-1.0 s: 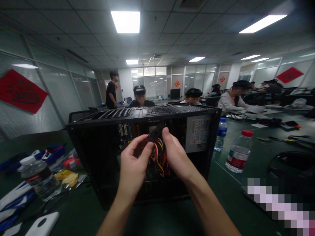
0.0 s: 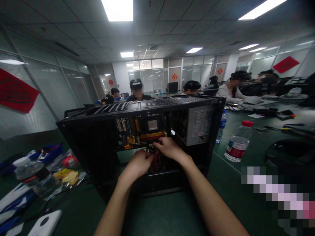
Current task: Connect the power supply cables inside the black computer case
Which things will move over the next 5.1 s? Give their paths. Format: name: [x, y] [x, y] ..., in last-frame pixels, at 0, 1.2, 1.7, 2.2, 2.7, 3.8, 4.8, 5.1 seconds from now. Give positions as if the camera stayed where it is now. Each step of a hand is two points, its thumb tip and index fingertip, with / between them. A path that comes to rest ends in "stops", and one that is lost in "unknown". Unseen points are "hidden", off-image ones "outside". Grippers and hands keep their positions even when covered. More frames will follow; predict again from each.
left hand: [152, 155]/[152, 165] [150, 149]/[147, 152] [150, 148]/[147, 150] [150, 148]/[148, 150] [152, 146]/[151, 153] [155, 153]/[155, 159] [155, 152]/[153, 154] [154, 153]/[150, 151]
right hand: [154, 143]/[157, 148] [154, 143]/[159, 149] [154, 142]/[157, 147] [153, 143]/[156, 149] [154, 139]/[155, 146] [157, 146]/[157, 153] [161, 147]/[160, 150] [161, 147]/[161, 151]

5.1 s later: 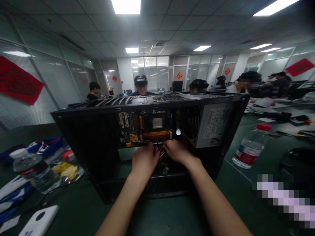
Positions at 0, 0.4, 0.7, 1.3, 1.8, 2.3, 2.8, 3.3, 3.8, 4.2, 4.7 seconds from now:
multicolored power cable bundle with black connector: [161, 153] [160, 153] [158, 151] [157, 150] [155, 150] [157, 154] [154, 156] [155, 148] [157, 147] [160, 150] [162, 153]
left hand: [157, 152]/[152, 150] [155, 157]/[152, 156] [156, 156]/[153, 157] [153, 154]/[150, 155] [157, 156]/[151, 158] [157, 157]/[153, 164] [156, 164]/[156, 149] [145, 150]/[151, 146] [156, 148]/[152, 129] [155, 151]/[150, 129] [151, 147]/[154, 130]
right hand: [164, 146]/[164, 150] [164, 146]/[163, 151] [162, 145]/[163, 151] [161, 141]/[163, 147] [161, 141]/[162, 147] [160, 169]/[162, 166] [152, 141]/[158, 152] [151, 140]/[157, 153] [160, 151]/[160, 155] [156, 142]/[159, 149] [158, 134]/[158, 138]

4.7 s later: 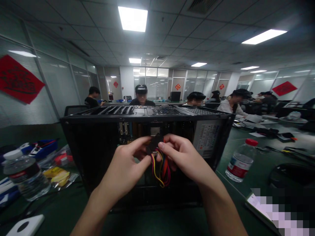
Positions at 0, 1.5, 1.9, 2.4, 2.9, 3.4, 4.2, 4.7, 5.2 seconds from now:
multicolored power cable bundle with black connector: [159, 162] [154, 163] [155, 162] [152, 164] [154, 167] [154, 165] [155, 161] stops
left hand: [150, 156]/[153, 139] [145, 154]/[148, 138] [153, 152]/[156, 160] [148, 154]/[150, 162] [149, 161]/[148, 164] [149, 160]/[149, 164] [152, 156]/[150, 158] [150, 165]/[151, 163] [156, 162]/[156, 166]
right hand: [157, 144]/[156, 148] [148, 149]/[146, 135] [152, 141]/[154, 133] [156, 148]/[154, 142] [157, 160]/[159, 161] [156, 159]/[158, 160] [155, 154]/[156, 158] [154, 154]/[157, 160] [157, 155]/[157, 162]

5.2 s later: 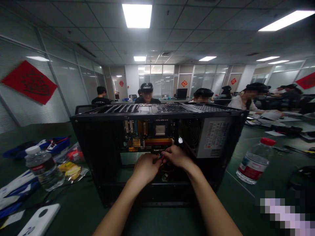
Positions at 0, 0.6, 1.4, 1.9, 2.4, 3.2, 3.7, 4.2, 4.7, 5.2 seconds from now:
left hand: [161, 160]/[161, 163] [159, 160]/[157, 161] [159, 160]/[158, 161] [159, 159]/[157, 160] [159, 157]/[157, 158] [155, 153]/[154, 155] [153, 152]/[152, 155] [161, 159]/[155, 163] [159, 159]/[155, 163] [162, 159]/[155, 164]
right hand: [162, 153]/[162, 160] [162, 153]/[163, 160] [163, 152]/[164, 161] [162, 151]/[164, 160] [166, 153]/[165, 160] [165, 152]/[165, 159] [166, 151]/[164, 154] [163, 141]/[162, 146] [162, 143]/[162, 148] [160, 144]/[160, 149]

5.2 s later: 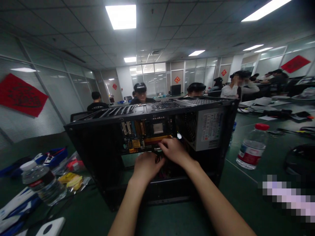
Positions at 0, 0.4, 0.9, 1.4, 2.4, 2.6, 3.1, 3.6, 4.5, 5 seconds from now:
multicolored power cable bundle with black connector: [159, 157] [165, 164] [162, 160] [158, 146] [165, 148] [164, 148] [160, 151] [164, 151] stops
left hand: [164, 158]/[157, 163] [163, 170]/[161, 170] [160, 158]/[160, 161] [146, 140]/[148, 139] [156, 147]/[162, 151] [155, 145]/[160, 146] [153, 146]/[156, 145] [159, 145]/[158, 139] stops
right hand: [160, 143]/[160, 148] [166, 168]/[165, 173] [165, 163]/[161, 166] [163, 130]/[166, 145] [156, 149]/[157, 154] [157, 149]/[157, 153] [159, 151]/[160, 163] [159, 148]/[165, 160] [158, 148]/[165, 159] [157, 147]/[162, 159]

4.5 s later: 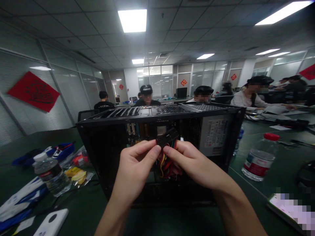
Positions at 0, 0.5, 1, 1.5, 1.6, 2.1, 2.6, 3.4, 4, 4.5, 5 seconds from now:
multicolored power cable bundle with black connector: [168, 154] [166, 155] [164, 155] [162, 153] [162, 154] [164, 154] [167, 154] [162, 156] [162, 162] stops
left hand: [162, 148]/[162, 143] [162, 148]/[161, 143] [159, 146]/[158, 146] [156, 143]/[155, 147] [158, 144]/[157, 149] [157, 145]/[158, 150] [162, 143]/[162, 146] [159, 148]/[160, 154] [156, 156]/[159, 163] [156, 156]/[156, 159] [156, 157]/[153, 158]
right hand: [161, 150]/[167, 162] [160, 149]/[164, 161] [156, 151]/[160, 162] [165, 138]/[164, 139] [165, 138]/[163, 138] [165, 137]/[163, 138] [168, 135]/[166, 137] [163, 140]/[163, 142] [163, 152]/[166, 154] stops

